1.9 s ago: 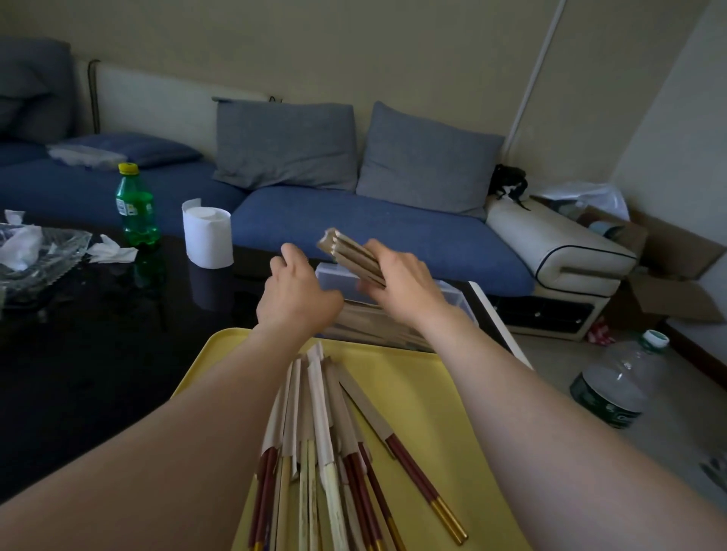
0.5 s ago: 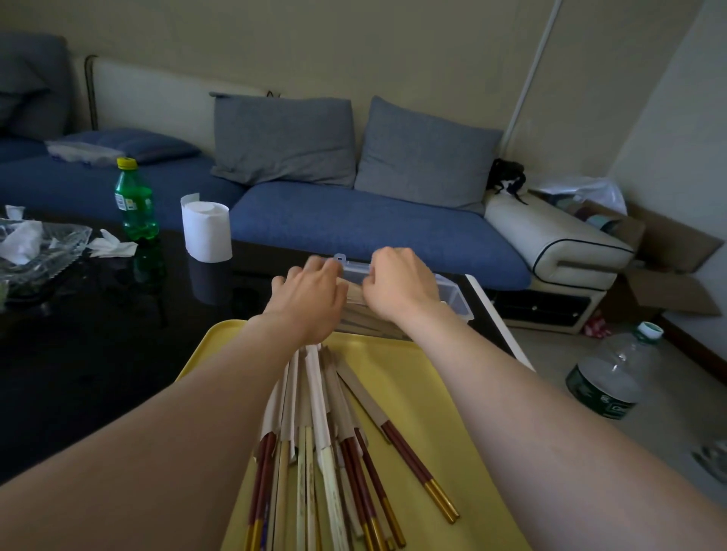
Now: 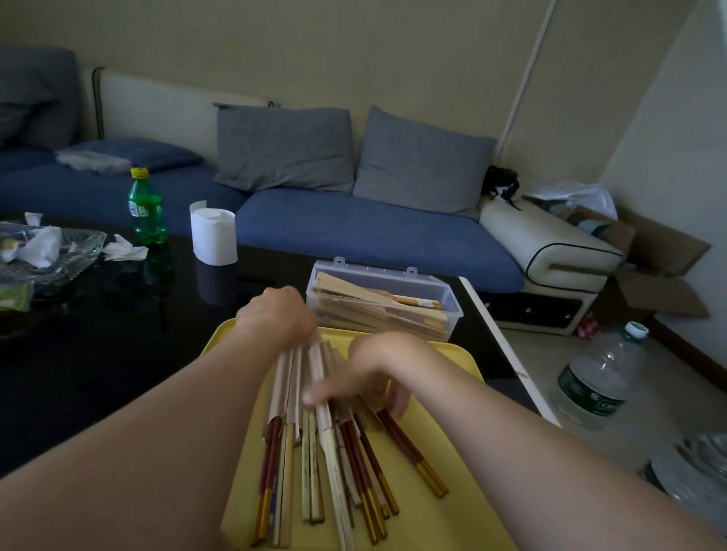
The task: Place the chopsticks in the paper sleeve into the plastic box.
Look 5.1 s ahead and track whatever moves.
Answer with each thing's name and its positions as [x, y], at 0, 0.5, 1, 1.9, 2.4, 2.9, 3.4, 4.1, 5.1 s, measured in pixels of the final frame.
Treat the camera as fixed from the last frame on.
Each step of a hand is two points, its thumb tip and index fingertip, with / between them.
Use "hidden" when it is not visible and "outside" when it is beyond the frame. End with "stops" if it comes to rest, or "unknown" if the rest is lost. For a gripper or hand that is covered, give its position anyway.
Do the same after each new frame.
large bundle of paper-sleeved chopsticks: [350, 434] [380, 424] [407, 350] [369, 279] [367, 291] [360, 289] [356, 290] [373, 290] [387, 295]
small bundle of paper-sleeved chopsticks: [287, 434] [287, 434] [287, 434] [287, 434] [287, 434] [287, 434] [287, 434] [287, 434] [356, 415]
left hand: [308, 316]/[293, 321] [316, 328]/[304, 324] [304, 290]/[302, 294] [323, 276]/[306, 248] [343, 263]/[335, 284] [308, 273]/[308, 270] [316, 283]/[326, 277] [319, 297]/[330, 284] [331, 286]/[331, 276]
right hand: [306, 393]/[354, 384] [344, 412]/[371, 403] [384, 338]/[384, 337] [370, 293]/[365, 280] [357, 274]/[360, 266] [371, 288]/[356, 274] [365, 284]/[355, 283] [368, 316]/[359, 307] [337, 391]/[351, 385]

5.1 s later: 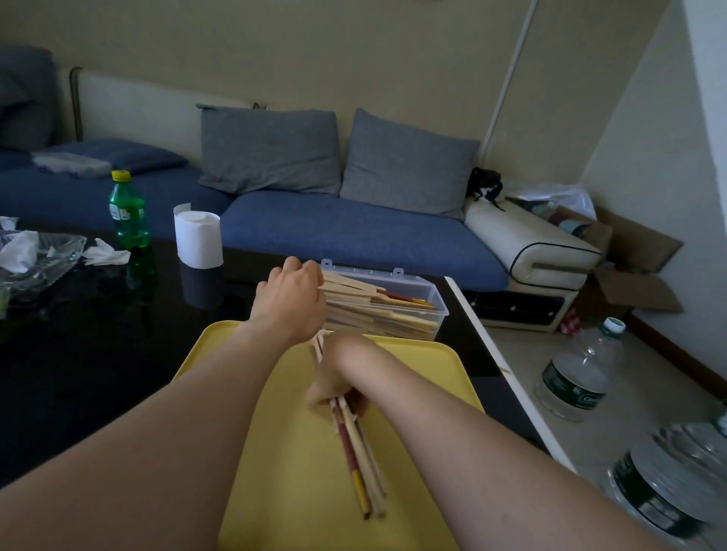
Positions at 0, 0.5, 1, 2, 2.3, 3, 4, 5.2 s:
small bundle of paper-sleeved chopsticks: [343, 415] [400, 339] [365, 248] [358, 290] [359, 290] [368, 290] [368, 290] hidden
left hand: [318, 287]/[317, 277] [298, 268]/[297, 268] [302, 272]/[300, 260] [324, 272]/[318, 273] [344, 278]/[328, 268] [321, 277]/[307, 266] [304, 233]/[313, 248] [317, 237]/[279, 246]
right hand: [324, 391]/[338, 385] [377, 319]/[376, 323] [346, 252]/[342, 214] [372, 287]/[355, 282] [368, 286]/[360, 276] [426, 283]/[429, 277] [440, 268]/[425, 251] [427, 266]/[450, 258]

